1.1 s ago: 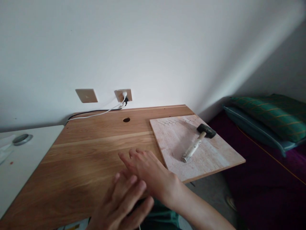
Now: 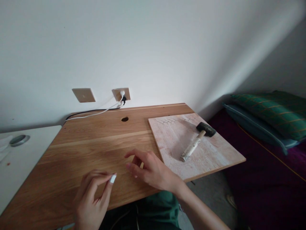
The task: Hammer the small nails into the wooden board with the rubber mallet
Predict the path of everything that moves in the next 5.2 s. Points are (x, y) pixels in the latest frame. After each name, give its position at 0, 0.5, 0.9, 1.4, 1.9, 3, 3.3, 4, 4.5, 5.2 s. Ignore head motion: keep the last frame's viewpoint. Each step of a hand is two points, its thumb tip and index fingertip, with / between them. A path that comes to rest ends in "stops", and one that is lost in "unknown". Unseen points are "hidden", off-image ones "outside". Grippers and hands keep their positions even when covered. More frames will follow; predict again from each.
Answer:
pale wooden board: (191, 142) (191, 142) (191, 142) (191, 142) (191, 142) (190, 143) (185, 140) (168, 149) (148, 161) (148, 160)
left hand: (111, 176)/(112, 180) (109, 176)/(111, 179) (105, 193)/(114, 194) (123, 181)/(122, 190) (137, 163)/(138, 164) (146, 119)/(143, 119) (127, 120)/(123, 122) (131, 123)/(130, 123) (111, 127)/(112, 128) (113, 133)/(117, 134)
right hand: (126, 166)/(122, 161) (133, 175)/(130, 169) (179, 167)/(172, 163) (215, 157)/(218, 152) (222, 156)/(225, 151) (248, 149)/(229, 150) (253, 134)/(224, 131) (199, 142)/(195, 137) (189, 142)/(183, 139) (154, 127)/(152, 123)

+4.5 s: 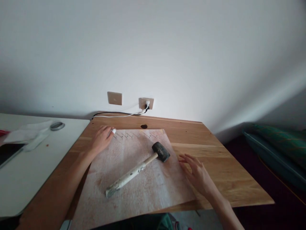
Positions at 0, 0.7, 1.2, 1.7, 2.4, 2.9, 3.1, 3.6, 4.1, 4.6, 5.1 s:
pale wooden board: (134, 168) (136, 167) (135, 168) (135, 168) (135, 168) (135, 168) (135, 168) (135, 168) (135, 167) (122, 162) (99, 162)
left hand: (115, 131)/(116, 131) (115, 136)/(119, 137) (122, 139)/(127, 136) (125, 138)/(125, 140) (125, 137)/(128, 140) (131, 142)/(128, 143) (130, 138)/(135, 137) (133, 133)/(133, 136) (104, 157)/(105, 150) (83, 162)/(85, 159) (59, 151)/(60, 150)
right hand: (181, 162)/(177, 157) (152, 138)/(152, 134) (147, 137)/(148, 134) (144, 142)/(143, 141) (142, 142)/(141, 139) (139, 138)/(137, 138) (141, 139)/(138, 137) (152, 141)/(149, 139) (178, 186)/(174, 162) (162, 195)/(157, 170) (138, 197)/(134, 175)

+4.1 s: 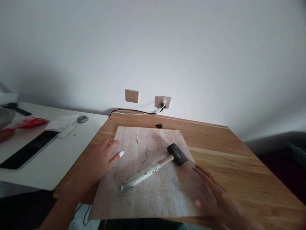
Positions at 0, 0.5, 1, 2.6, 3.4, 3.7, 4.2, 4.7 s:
pale wooden board: (148, 166) (135, 159) (114, 155) (162, 165) (160, 167) stops
left hand: (119, 151)/(120, 145) (101, 153)/(103, 151) (82, 141)/(83, 140) (121, 153)/(121, 150) (117, 161)/(120, 159) (119, 156)/(121, 155) unknown
right hand: (194, 195)/(191, 167) (175, 201)/(171, 173) (150, 197)/(147, 173) (218, 175)/(212, 176) (213, 172)/(210, 174) (215, 170)/(211, 173) unknown

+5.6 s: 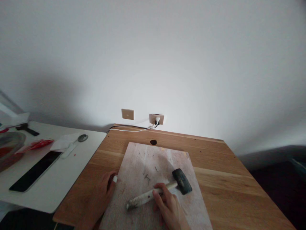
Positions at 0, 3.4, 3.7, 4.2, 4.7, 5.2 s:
rubber mallet with white handle: (160, 191) hidden (189, 205) (189, 205) (211, 214) (197, 204)
small metal nail: (181, 194) (181, 194) (181, 194) (181, 194) (181, 194) (188, 197)

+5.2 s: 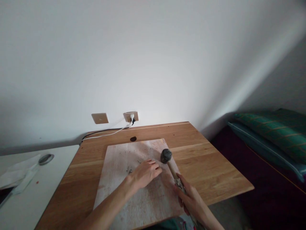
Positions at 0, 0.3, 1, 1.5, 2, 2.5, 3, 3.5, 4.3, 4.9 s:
rubber mallet with white handle: (175, 178) (179, 175) (189, 151) (176, 157) (175, 146) (177, 148) (174, 156) (174, 157) (171, 162) (170, 162)
small metal nail: (159, 171) (155, 167) (147, 160) (151, 147) (157, 146) (156, 144) (157, 147) stops
left hand: (156, 171)/(157, 175) (149, 169)/(155, 170) (145, 163)/(150, 161) (150, 148)/(153, 147) (155, 147)/(159, 145) (154, 145)/(157, 144) (155, 147)/(158, 148) (156, 148)/(159, 148) (155, 149)/(158, 143) (154, 149)/(158, 143)
right hand: (173, 183)/(173, 176) (177, 180)/(179, 186) (184, 160)/(183, 159) (175, 163)/(179, 167) (172, 149)/(176, 154) (175, 152)/(178, 157) (172, 160)/(175, 164) (171, 161)/(174, 165) (170, 167)/(170, 167) (169, 168)/(169, 168)

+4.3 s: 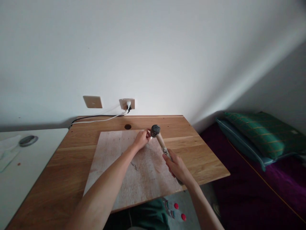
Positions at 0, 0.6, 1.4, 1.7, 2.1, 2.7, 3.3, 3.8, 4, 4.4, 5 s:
rubber mallet with white handle: (164, 150) (163, 151) (163, 153) (164, 152) (166, 155) (169, 160) (169, 160) (169, 160) (169, 159) (159, 150) (160, 152)
small metal nail: hidden hidden hidden hidden hidden (136, 146) (143, 136) stops
left hand: (149, 138)/(152, 133) (148, 138)/(152, 133) (148, 138)/(152, 133) (148, 139)/(152, 133) (130, 154)/(134, 153) (132, 147)/(135, 149) (142, 137)/(145, 136) (143, 138)/(146, 137) (143, 138)/(146, 138) (142, 138)/(147, 133) (142, 138)/(147, 131)

